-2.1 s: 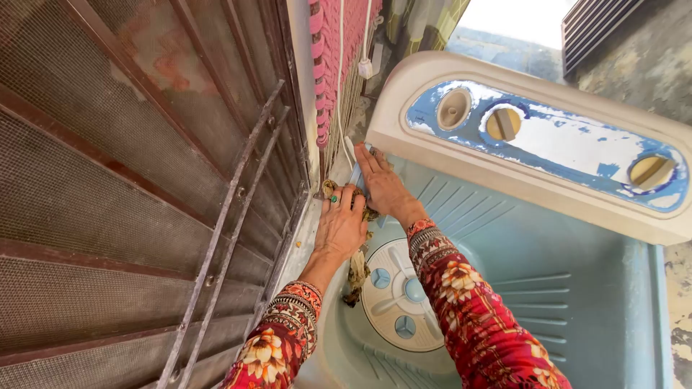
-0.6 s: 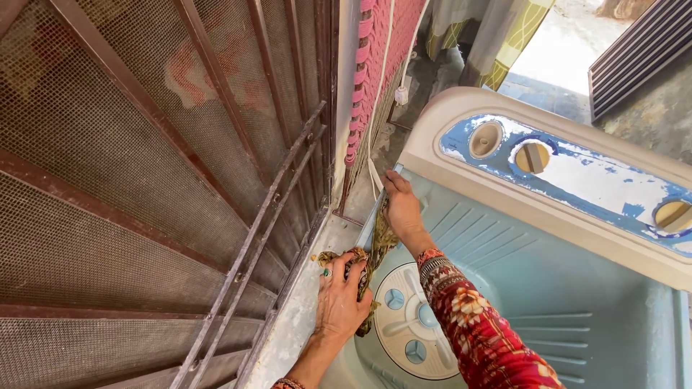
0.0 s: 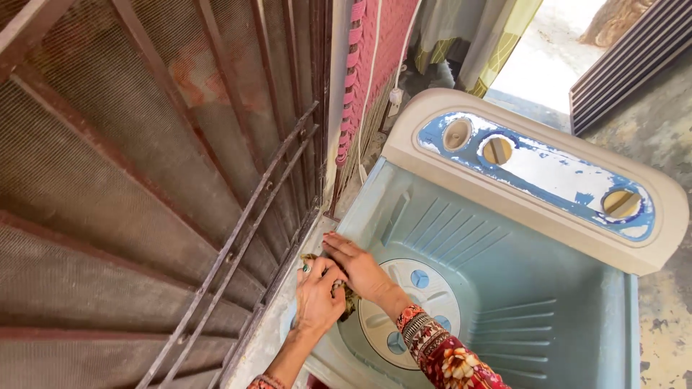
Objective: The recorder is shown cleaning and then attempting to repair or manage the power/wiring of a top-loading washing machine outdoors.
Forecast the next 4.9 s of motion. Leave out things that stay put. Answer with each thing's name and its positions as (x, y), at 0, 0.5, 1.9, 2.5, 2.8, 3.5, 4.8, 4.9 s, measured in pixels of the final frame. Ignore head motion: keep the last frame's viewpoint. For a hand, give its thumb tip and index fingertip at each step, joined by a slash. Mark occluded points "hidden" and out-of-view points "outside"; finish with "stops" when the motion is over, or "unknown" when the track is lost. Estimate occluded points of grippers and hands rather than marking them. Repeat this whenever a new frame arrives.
olive patterned cleaning rag: (344, 292) (341, 347) (370, 217) (369, 213) (368, 218) (341, 270) (346, 369) (349, 374)
left hand: (336, 288)/(341, 279) (333, 347)/(341, 341) (360, 230)/(359, 211) (363, 228)/(358, 210) (361, 234)/(358, 216) (354, 308)/(356, 306) outside outside
right hand: (339, 268)/(325, 244) (323, 332)/(303, 311) (390, 166)/(399, 169) (390, 164)/(397, 169) (388, 170)/(397, 174) (339, 253)/(351, 247) (294, 321)/(283, 312) (289, 325)/(278, 323)

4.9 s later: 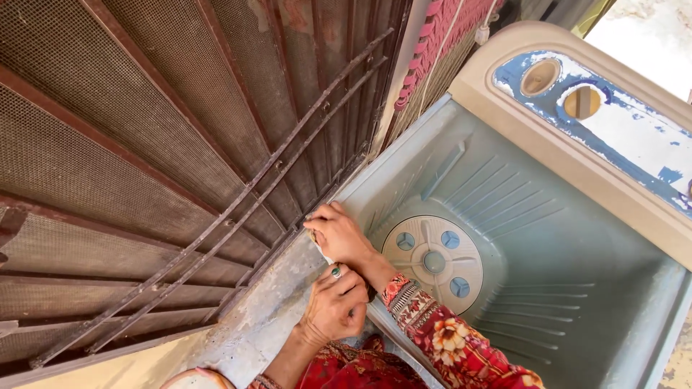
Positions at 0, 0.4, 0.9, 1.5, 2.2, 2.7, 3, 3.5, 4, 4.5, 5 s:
olive patterned cleaning rag: (362, 283) (376, 294) (428, 333) (428, 258) (448, 281) (476, 258) (419, 298) (355, 251) (392, 298) (469, 368) (486, 312)
left hand: (357, 300)/(359, 304) (362, 314)/(365, 319) (411, 304)/(416, 306) (423, 229)/(423, 227) (409, 268)/(417, 254) (461, 258)/(462, 230) (400, 269)/(410, 243) (340, 271)/(355, 249) (369, 308)/(383, 292) (445, 380)/(460, 356) (491, 353)/(488, 275)
right hand: (317, 231)/(308, 226) (353, 256)/(342, 247) (436, 324)/(425, 321) (435, 337)/(430, 322) (483, 304)/(477, 269) (469, 280)/(500, 235) (430, 335)/(432, 295) (354, 277)/(367, 251) (396, 321)/(399, 301) outside/(482, 376) (510, 329)/(506, 313)

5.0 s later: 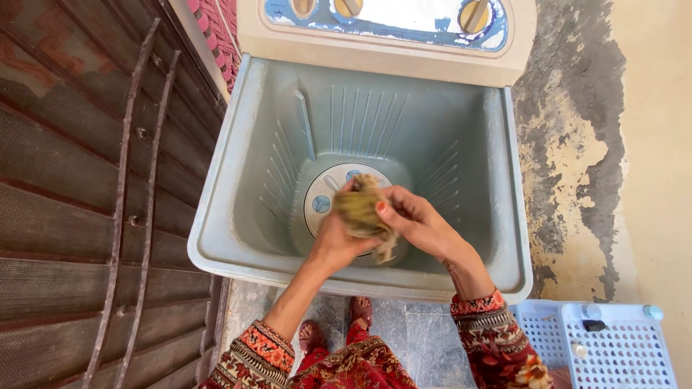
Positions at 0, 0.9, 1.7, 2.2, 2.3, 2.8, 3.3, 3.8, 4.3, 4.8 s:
olive patterned cleaning rag: (363, 212) (336, 181) (345, 213) (343, 218) (342, 218) (344, 219) (351, 221) (370, 199) (368, 193) (371, 204)
left hand: (384, 239)/(354, 182) (335, 178)/(327, 176) (336, 211)/(327, 210) (336, 219)/(329, 215) (335, 220)/(329, 216) (334, 219)/(329, 215) (343, 216)/(338, 213) (370, 198)/(363, 199) (367, 192)/(358, 196) (368, 202)/(359, 204)
right hand: (380, 211)/(379, 202) (351, 211)/(354, 196) (367, 222)/(362, 212) (363, 220)/(360, 209) (365, 220)/(361, 208) (367, 221)/(367, 219) (387, 217)/(385, 218) (396, 175)/(395, 176) (388, 168)/(388, 162) (397, 193)/(396, 193)

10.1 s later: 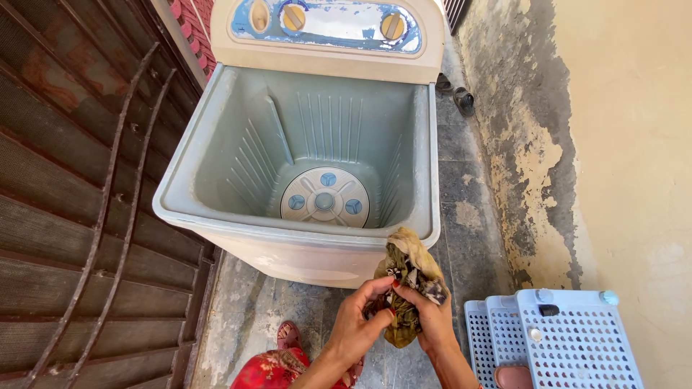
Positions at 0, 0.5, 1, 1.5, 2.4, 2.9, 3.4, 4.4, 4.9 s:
olive patterned cleaning rag: (409, 283) (427, 190) (415, 188) (410, 168) (409, 49) (395, 50) (350, 24) outside outside
left hand: (392, 314)/(393, 280) (377, 255)/(380, 240) (366, 251)/(369, 236) (361, 247)/(368, 237) (364, 213)/(366, 213) unknown
right hand: (400, 286)/(411, 264) (423, 211)/(443, 179) (417, 205)/(426, 168) (411, 183)/(421, 150) (416, 70)/(426, 32) (395, 69)/(405, 33) (362, 45)/(357, 3) outside outside

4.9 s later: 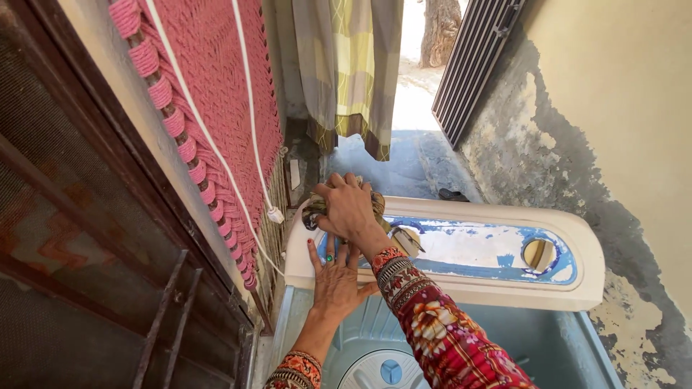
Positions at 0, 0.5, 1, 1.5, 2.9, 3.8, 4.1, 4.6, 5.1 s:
olive patterned cleaning rag: (337, 211) (377, 213) (492, 231) (538, 241) (458, 257) (378, 264) (366, 310) (347, 257) (352, 296)
left hand: (381, 287)/(355, 239) (387, 295)/(362, 238) (386, 299)/(363, 240) (387, 300)/(363, 241) (383, 299)/(355, 242) (341, 298)/(318, 246) (340, 296)/(318, 245) (332, 300)/(309, 249) (315, 317)/(306, 259)
right hand: (323, 219)/(318, 191) (369, 210)/(371, 187) (482, 222)/(485, 204) (537, 224)/(549, 208) (430, 272)/(432, 231) (355, 291)/(351, 250) (353, 328)/(350, 290) (332, 283)/(324, 237) (340, 324)/(324, 288)

